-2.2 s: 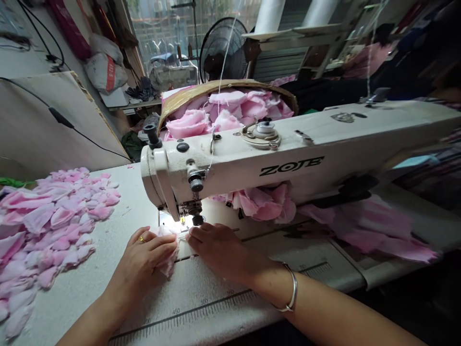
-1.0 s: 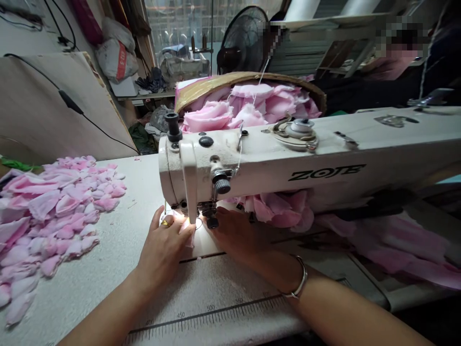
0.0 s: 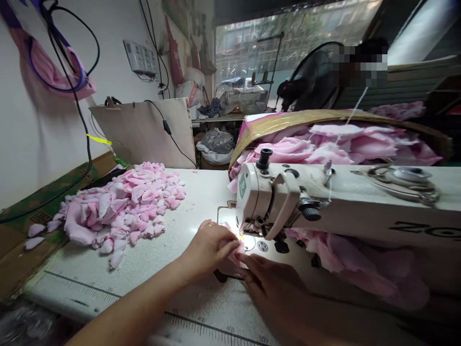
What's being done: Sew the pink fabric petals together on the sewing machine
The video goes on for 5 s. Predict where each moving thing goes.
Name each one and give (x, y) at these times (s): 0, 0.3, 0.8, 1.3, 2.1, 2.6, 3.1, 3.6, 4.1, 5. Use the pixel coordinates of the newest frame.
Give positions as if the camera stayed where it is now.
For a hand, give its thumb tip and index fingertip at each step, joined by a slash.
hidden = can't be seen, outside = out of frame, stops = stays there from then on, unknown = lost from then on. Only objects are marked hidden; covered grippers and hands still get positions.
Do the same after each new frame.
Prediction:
pink fabric flower of joined petals: (233, 250) (232, 242) (232, 244) (234, 243) (234, 243) (234, 243) (234, 243) (234, 243) (234, 243) (240, 240)
small pink fabric petal: hidden (160, 220) (180, 223) (234, 274) (237, 276) (241, 280) (243, 277) (240, 273) (245, 272) (242, 255)
metal tweezers: hidden hidden hidden (266, 265) (266, 277) (270, 284) (252, 325) (263, 285) (261, 285) hidden
left hand: (234, 239)/(234, 242) (166, 214)/(171, 215) (184, 223)/(180, 223) (238, 285)/(235, 266) (239, 270)/(238, 279) (244, 281)/(240, 273) (248, 279)/(244, 273) (246, 275)/(239, 266) (249, 276)/(244, 267) (235, 250)/(238, 249)
right hand: (248, 272)/(237, 258) (259, 282)/(233, 266) (248, 272)/(234, 257) (241, 270)/(244, 279) (241, 280)/(245, 284) (246, 283)/(249, 286) (257, 304)/(244, 293) (267, 290)/(250, 277) (270, 291)/(258, 287) (260, 250)/(268, 260)

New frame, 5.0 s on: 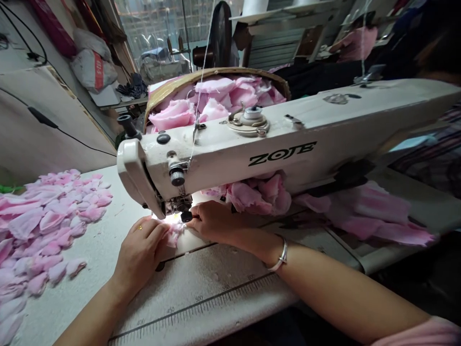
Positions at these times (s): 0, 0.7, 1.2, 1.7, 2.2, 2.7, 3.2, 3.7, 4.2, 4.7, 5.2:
left hand: (165, 233)/(170, 230) (172, 238)/(177, 229) (172, 238)/(180, 227) (172, 237)/(180, 228) (170, 237)/(180, 227) (170, 237)/(180, 228) (170, 237)/(180, 229) (170, 235)/(179, 226) (168, 226)/(171, 225) (172, 228)/(173, 226) (174, 235)/(179, 224)

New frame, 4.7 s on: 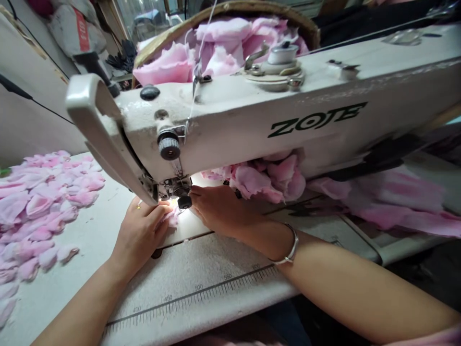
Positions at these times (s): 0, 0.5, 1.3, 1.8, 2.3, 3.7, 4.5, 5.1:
left hand: (169, 214)/(171, 212) (172, 221)/(177, 210) (169, 213)/(170, 213) (173, 207)/(168, 205) (162, 210)/(165, 208) (173, 215)/(175, 209) (166, 222)/(180, 215) (168, 214)/(172, 213)
right hand: (197, 202)/(193, 204) (193, 201)/(195, 204) (198, 199)/(194, 201) (194, 213)/(189, 215) (199, 211)/(196, 213) (200, 207)/(194, 208) (198, 207)/(195, 214) (202, 204)/(196, 207)

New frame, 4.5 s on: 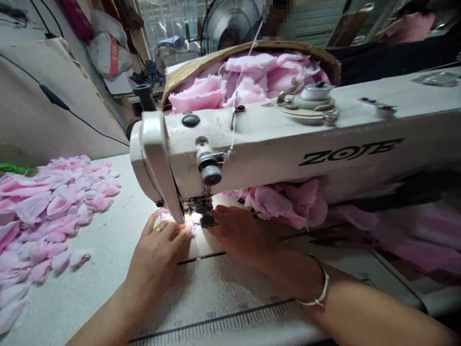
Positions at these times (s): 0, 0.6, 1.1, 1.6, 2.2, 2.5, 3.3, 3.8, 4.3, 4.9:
pink fabric flower of joined petals: (176, 221) (176, 219) (185, 225) (183, 221) (177, 217) (176, 217) (183, 223) (183, 228) (181, 223) (173, 222)
left hand: (179, 237)/(193, 230) (181, 228)/(184, 227) (181, 225)/(181, 227) (182, 233)/(188, 230) (181, 229)/(183, 236) (183, 228)/(182, 238) (174, 221)/(175, 223) (178, 224)/(178, 225) (184, 229)/(187, 230) (94, 245)/(111, 235)
right hand: (212, 224)/(208, 230) (215, 220)/(209, 223) (203, 232)/(198, 232) (211, 224)/(210, 228) (215, 219)/(209, 226) (216, 219)/(209, 226) (213, 223)/(207, 225) unknown

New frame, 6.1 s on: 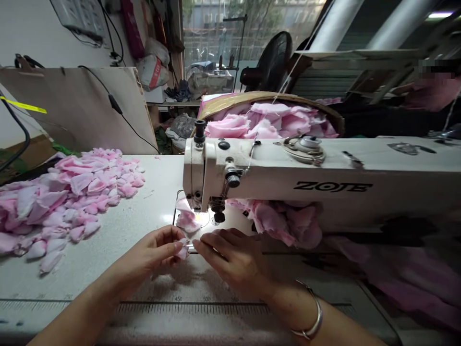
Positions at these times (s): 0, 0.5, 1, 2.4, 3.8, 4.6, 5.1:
pink fabric flower of joined petals: (187, 218) (187, 218) (185, 208) (192, 220) stops
small pink fabric petal: (182, 249) (186, 240) (207, 226) (200, 225) (201, 223) (199, 226) (197, 224)
metal tweezers: (193, 246) (200, 241) (217, 229) hidden hidden (205, 229) (207, 228)
left hand: (186, 240)/(186, 244) (189, 239)/(189, 243) (193, 232)/(201, 226) (195, 223)/(192, 223) (195, 227)/(199, 225) (193, 220)/(192, 220) (194, 221)/(191, 221)
right hand: (212, 251)/(196, 244) (206, 241)/(199, 241) (217, 232)/(217, 237) (207, 228)/(216, 243) (209, 225)/(217, 237) (217, 229)/(212, 227) (214, 228)/(207, 230)

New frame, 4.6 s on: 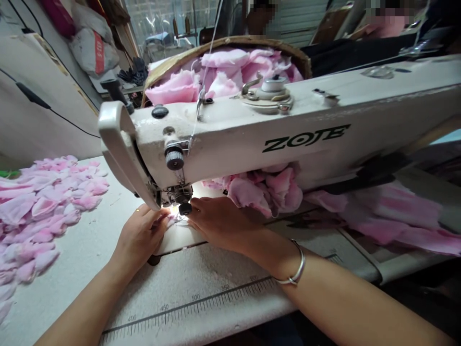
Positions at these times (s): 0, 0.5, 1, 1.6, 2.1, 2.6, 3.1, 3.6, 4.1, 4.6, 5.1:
left hand: (168, 216)/(168, 216) (169, 217)/(167, 218) (170, 220)/(167, 221) (173, 223)/(175, 220) (172, 232)/(178, 220) (169, 223)/(172, 222) (170, 227)/(178, 218) (166, 217)/(168, 217) (166, 216)/(169, 215) (172, 223)/(177, 221) (172, 226)/(181, 219)
right hand: (196, 218)/(191, 218) (192, 219)/(186, 223) (194, 215)/(199, 216) (197, 216)/(191, 219) (194, 220)/(195, 222) (197, 213)/(193, 217) (198, 212)/(192, 215) (197, 211)/(191, 213) (195, 214)/(192, 216) (186, 226)/(190, 228) (184, 224)/(188, 226)

